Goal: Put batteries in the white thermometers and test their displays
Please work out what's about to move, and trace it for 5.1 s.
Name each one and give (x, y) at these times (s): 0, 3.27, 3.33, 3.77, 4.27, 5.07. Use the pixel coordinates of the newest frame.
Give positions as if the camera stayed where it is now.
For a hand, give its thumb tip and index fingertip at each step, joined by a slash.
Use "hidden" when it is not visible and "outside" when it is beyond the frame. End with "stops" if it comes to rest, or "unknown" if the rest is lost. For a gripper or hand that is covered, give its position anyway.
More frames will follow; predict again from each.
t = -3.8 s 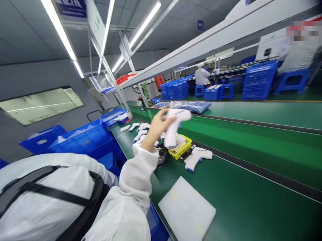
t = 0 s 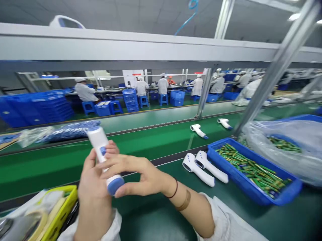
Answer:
white thermometer with blue trim: hidden (156, 138) (156, 138) (156, 138) (151, 139) (142, 151)
pair of green and gold batteries: hidden hidden hidden (182, 133) (194, 129) (180, 158)

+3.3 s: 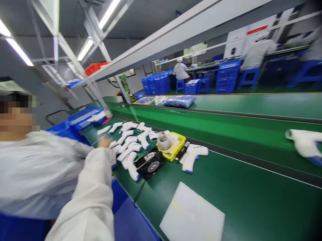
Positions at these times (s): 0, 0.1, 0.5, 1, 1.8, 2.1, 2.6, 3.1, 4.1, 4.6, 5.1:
white thermometer with blue trim: (305, 143) (305, 143) (305, 143) (275, 141) outside outside outside outside outside outside outside
white thermometer with blue trim: hidden hidden hidden outside outside outside outside outside outside (300, 139) outside
left hand: (120, 130)/(118, 129) (127, 124)/(125, 121) (286, 139)/(279, 129) (282, 136)/(270, 132) outside/(306, 116) outside/(314, 121) outside/(321, 131) outside outside (282, 142)/(273, 136) (319, 142)/(275, 122)

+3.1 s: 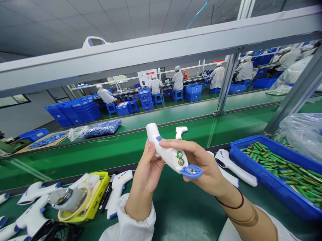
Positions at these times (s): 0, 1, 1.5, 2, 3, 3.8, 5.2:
white thermometer with blue trim: (165, 149) (194, 171) (198, 172) stops
white thermometer with blue trim: (181, 132) (181, 132) (169, 134) (165, 131) (156, 146) (159, 147) (161, 143)
left hand: (154, 140)/(157, 135) (198, 167)/(193, 157) (167, 137)/(164, 134) (166, 136)/(154, 129) (160, 142)/(150, 136) (162, 141)/(158, 141) (169, 144)/(144, 138)

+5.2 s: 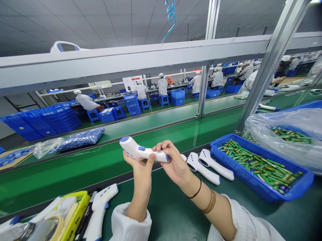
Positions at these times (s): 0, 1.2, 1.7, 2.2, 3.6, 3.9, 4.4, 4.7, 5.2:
white thermometer with blue trim: (183, 159) (183, 159) (183, 159) (183, 159) (183, 159) (183, 159) (183, 159) (183, 159) (158, 179)
white thermometer with blue trim: (143, 151) (156, 155) (158, 159) (159, 160) (131, 161) (131, 162) (124, 162) (122, 162) (125, 157)
left hand: (153, 151)/(127, 146) (169, 161)/(154, 140) (172, 166)/(160, 140) (172, 167)/(160, 140) (128, 152)/(133, 148) (126, 154)/(131, 151) unknown
right hand: (161, 150)/(164, 150) (157, 155)/(155, 139) (165, 142)/(160, 139) (165, 144)/(163, 141) (138, 190)/(125, 179) (137, 186)/(125, 179) (142, 178)/(135, 179) (142, 169)/(145, 165) (162, 172)/(160, 164)

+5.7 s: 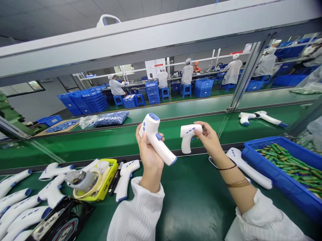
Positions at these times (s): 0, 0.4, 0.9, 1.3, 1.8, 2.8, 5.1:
white thermometer with blue trim: (188, 135) (188, 137) (186, 138) (185, 141) (191, 143) (189, 143) (156, 142)
white thermometer with blue trim: (156, 139) (163, 130) (156, 142) (151, 143) stops
left hand: (147, 131)/(142, 124) (170, 134)/(158, 119) (161, 138)/(155, 136) (195, 147)/(186, 128) (204, 150)/(191, 129) (200, 148)/(189, 132) unknown
right hand: (193, 129)/(194, 124) (193, 129)/(193, 124) (192, 129)/(191, 125) (193, 130)/(186, 125) (198, 130)/(192, 126) (197, 138)/(190, 127) (167, 181)/(163, 165)

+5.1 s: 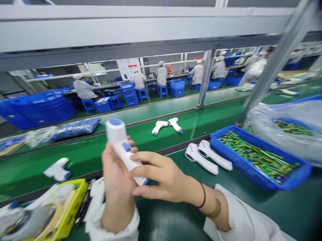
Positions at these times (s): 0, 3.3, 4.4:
white thermometer with blue trim: (125, 150) (92, 148) (92, 148)
white thermometer with blue trim: (159, 127) (122, 127) (156, 141)
pair of green and gold batteries: hidden (219, 140) (181, 153)
right hand: (133, 196)/(130, 178) (226, 134)/(221, 140) (192, 155)/(184, 160)

